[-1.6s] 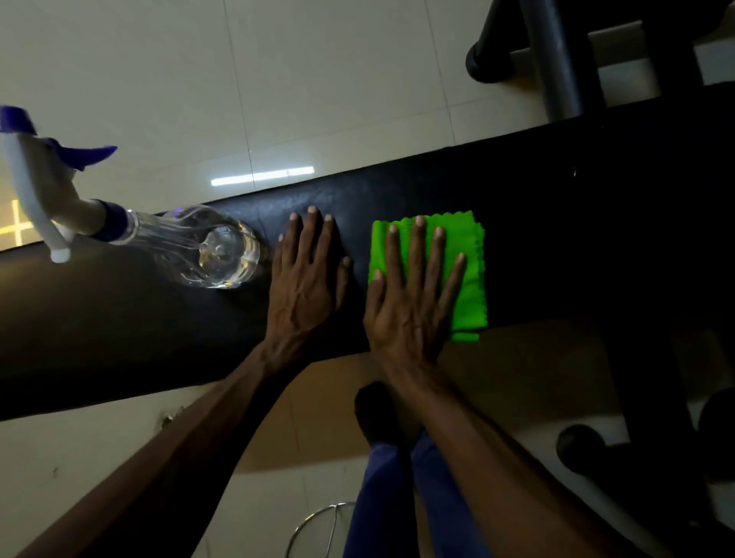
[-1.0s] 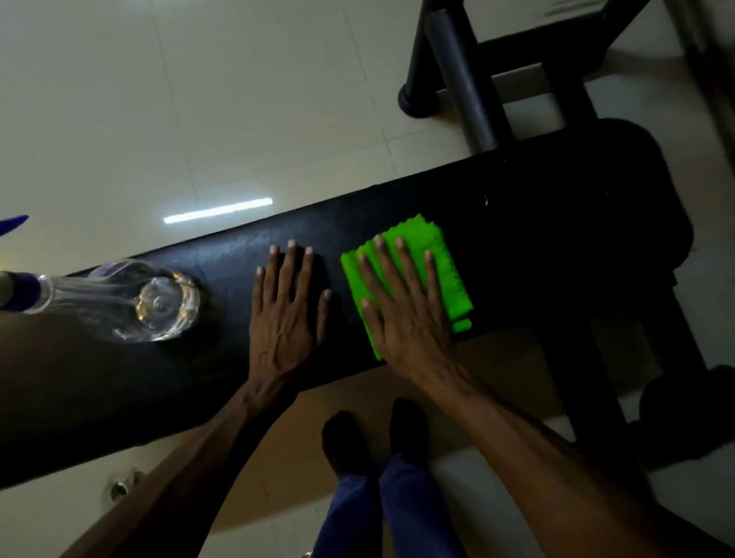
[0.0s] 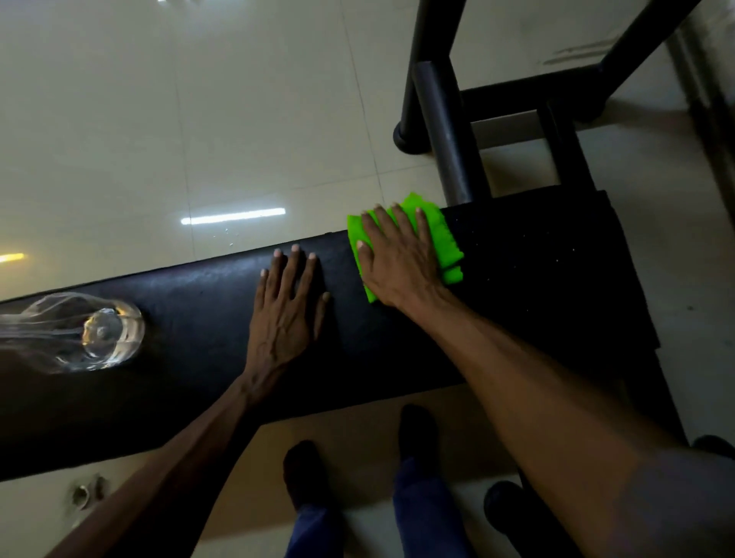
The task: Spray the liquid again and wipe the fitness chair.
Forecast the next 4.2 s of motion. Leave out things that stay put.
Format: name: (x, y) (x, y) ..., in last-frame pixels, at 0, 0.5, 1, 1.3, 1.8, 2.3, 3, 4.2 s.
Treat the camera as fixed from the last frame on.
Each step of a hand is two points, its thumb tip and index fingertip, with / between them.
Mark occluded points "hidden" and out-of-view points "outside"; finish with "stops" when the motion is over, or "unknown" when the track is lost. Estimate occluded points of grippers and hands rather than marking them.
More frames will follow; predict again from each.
green towel: (405, 244) (414, 238) (456, 233) (448, 245) (510, 236) (565, 239) (600, 226) (628, 297)
left hand: (323, 295)/(307, 258) (331, 279)/(316, 247) (351, 266)/(339, 233) (378, 258)/(365, 227) (429, 243)/(418, 212) (457, 232)/(448, 200) (513, 234)/(517, 195) (553, 250)/(572, 216)
right hand: (365, 244)/(369, 218) (368, 229)/(372, 222) (417, 223)/(419, 208) (415, 258)/(402, 222) (478, 246)/(468, 207) (529, 248)/(525, 208) (578, 202)/(584, 178) (617, 277)/(644, 260)

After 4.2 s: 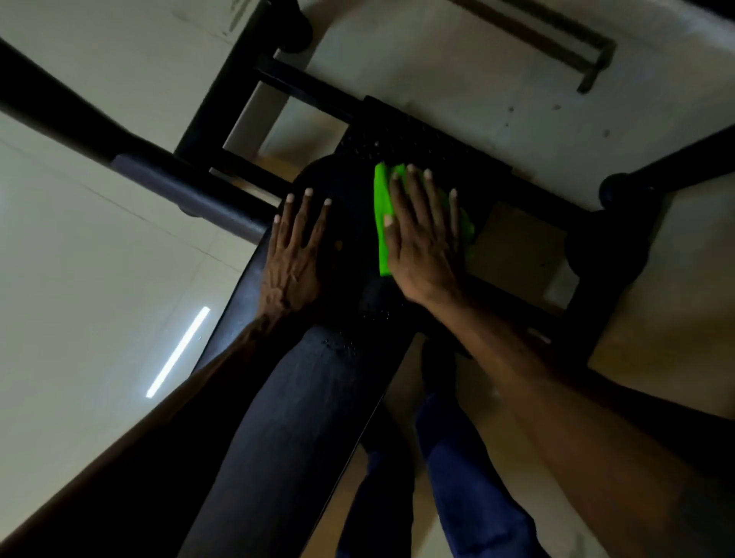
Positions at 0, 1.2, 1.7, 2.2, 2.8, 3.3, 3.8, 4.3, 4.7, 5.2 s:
green towel: (419, 219) (399, 266) (392, 259) (384, 280) (367, 334) (349, 332) (318, 373) (306, 401) (316, 425) (289, 483)
left hand: (337, 242)/(323, 200) (317, 291)/(304, 250) (321, 291)/(305, 251) (308, 293)/(293, 255) (274, 343)/(252, 304) (285, 384)/(258, 350) (266, 461)/(234, 426) (229, 504)/(195, 477) (228, 535)/(198, 496) (252, 518)/(233, 490)
right hand: (396, 216)/(403, 179) (365, 285)/(368, 236) (355, 268)/(366, 216) (358, 290)/(360, 242) (345, 359)/(331, 314) (321, 355)/(308, 309) (286, 393)/(280, 347) (280, 422)/(277, 376) (305, 445)/(278, 410) (311, 484)/(268, 462)

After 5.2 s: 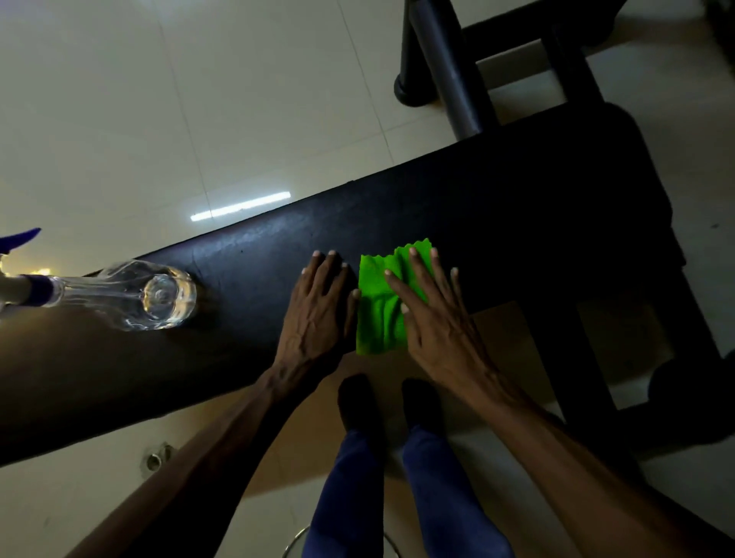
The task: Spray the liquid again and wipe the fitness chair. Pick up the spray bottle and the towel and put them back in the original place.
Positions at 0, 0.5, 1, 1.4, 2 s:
green towel: (394, 295) (383, 299) (135, 370) outside outside
clear spray bottle: (109, 295) (109, 295) (109, 295) (140, 284) (168, 284)
left hand: (355, 291)/(342, 269) (369, 298)/(357, 301) (122, 376)/(133, 363) outside outside
right hand: (409, 308)/(391, 269) (432, 296)/(432, 251) (217, 303)/(224, 270) (95, 337)/(135, 266) (111, 333)/(146, 270)

